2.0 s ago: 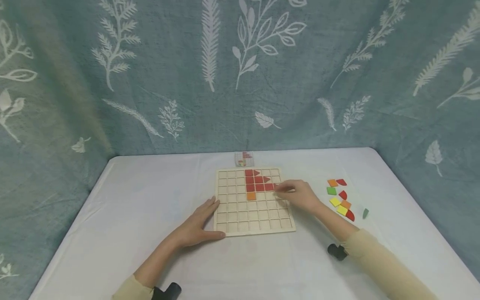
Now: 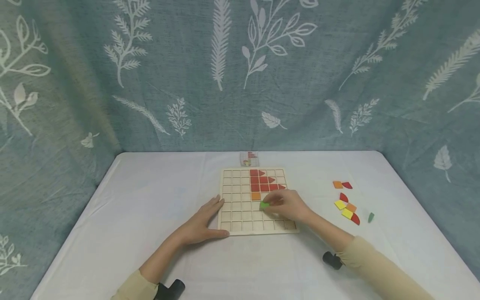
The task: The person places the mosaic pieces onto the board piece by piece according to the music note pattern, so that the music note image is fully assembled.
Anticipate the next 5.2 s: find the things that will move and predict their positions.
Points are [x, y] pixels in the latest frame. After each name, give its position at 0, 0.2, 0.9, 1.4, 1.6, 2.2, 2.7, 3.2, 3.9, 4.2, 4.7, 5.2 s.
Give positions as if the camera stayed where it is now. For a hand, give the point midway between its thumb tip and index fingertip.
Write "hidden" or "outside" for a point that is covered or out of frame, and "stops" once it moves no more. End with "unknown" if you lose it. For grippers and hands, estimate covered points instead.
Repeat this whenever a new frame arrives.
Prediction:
orange square tile: [337, 184] [337, 184] [337, 184] [337, 184] [337, 184] [337, 183] [328, 183] [281, 200] [258, 215] stops
right hand: [254, 204] [249, 204] [249, 203] [286, 191] [307, 186] [324, 182] [317, 181] [270, 198] [247, 214] [246, 214] [278, 205] [333, 195]

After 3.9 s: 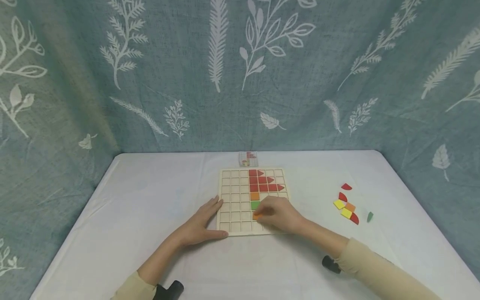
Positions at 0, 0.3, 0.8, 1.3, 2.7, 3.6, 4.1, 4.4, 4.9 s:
red quarter-circle tile: [343, 197] [343, 197] [343, 197] [344, 195] [337, 194] [288, 205] [263, 224] [259, 224] [258, 225]
right hand: [246, 215] [245, 215] [277, 206] [331, 195] [324, 194] [276, 205] [252, 223] [248, 223] [247, 222]

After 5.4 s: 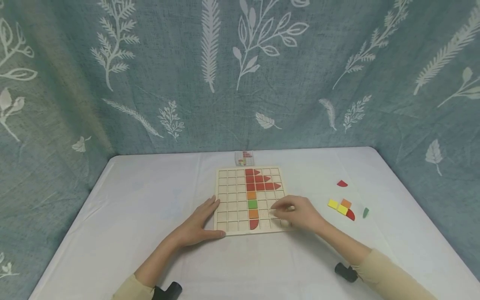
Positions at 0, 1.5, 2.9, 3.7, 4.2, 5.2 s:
yellow square tile: [333, 204] [305, 201] [243, 216] stops
yellow square tile: [342, 209] [342, 209] [342, 209] [342, 209] [342, 210] [303, 210]
right hand: [263, 209] [295, 200] [240, 213] [305, 207] [332, 210] [293, 209]

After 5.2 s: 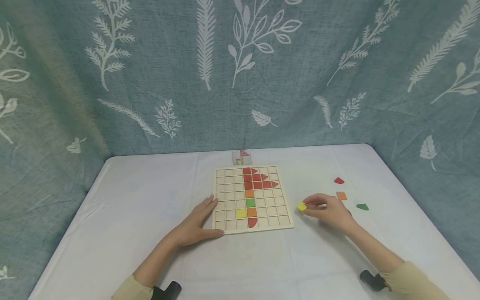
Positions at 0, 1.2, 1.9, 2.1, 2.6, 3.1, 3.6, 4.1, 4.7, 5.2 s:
yellow square tile: [301, 207] [242, 223] stops
orange square tile: [341, 196] [341, 196] [341, 196] [341, 196] [341, 193] [338, 194] [321, 194] [280, 201] [237, 212] [231, 213]
right hand: [292, 205] [235, 224] [268, 208] [286, 204] [327, 192] [327, 194] [311, 193] [271, 201] [229, 211] [225, 213]

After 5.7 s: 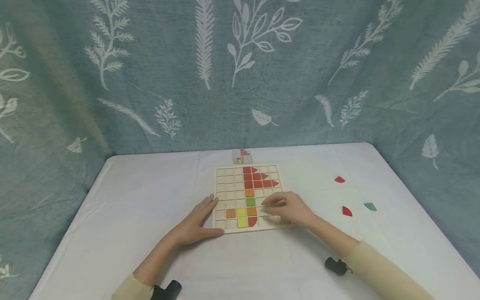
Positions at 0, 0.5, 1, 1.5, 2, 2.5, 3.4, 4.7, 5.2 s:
green quarter-circle tile: [370, 206] [370, 206] [370, 206] [363, 205] [316, 203] [272, 208] [232, 223] stops
right hand: [254, 206] [313, 202] [355, 204] [348, 202] [304, 199] [261, 205] [221, 223] [264, 207] [318, 204]

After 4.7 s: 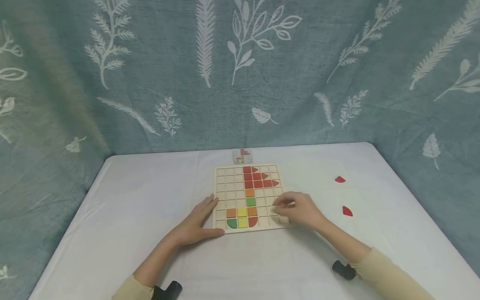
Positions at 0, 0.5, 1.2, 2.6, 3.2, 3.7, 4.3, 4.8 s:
red quarter-circle tile: [347, 211] [347, 210] [346, 208] [244, 202] [240, 204] stops
right hand: [264, 206] [318, 203] [329, 208] [232, 203] [231, 201] [285, 185] [328, 179] [322, 179]

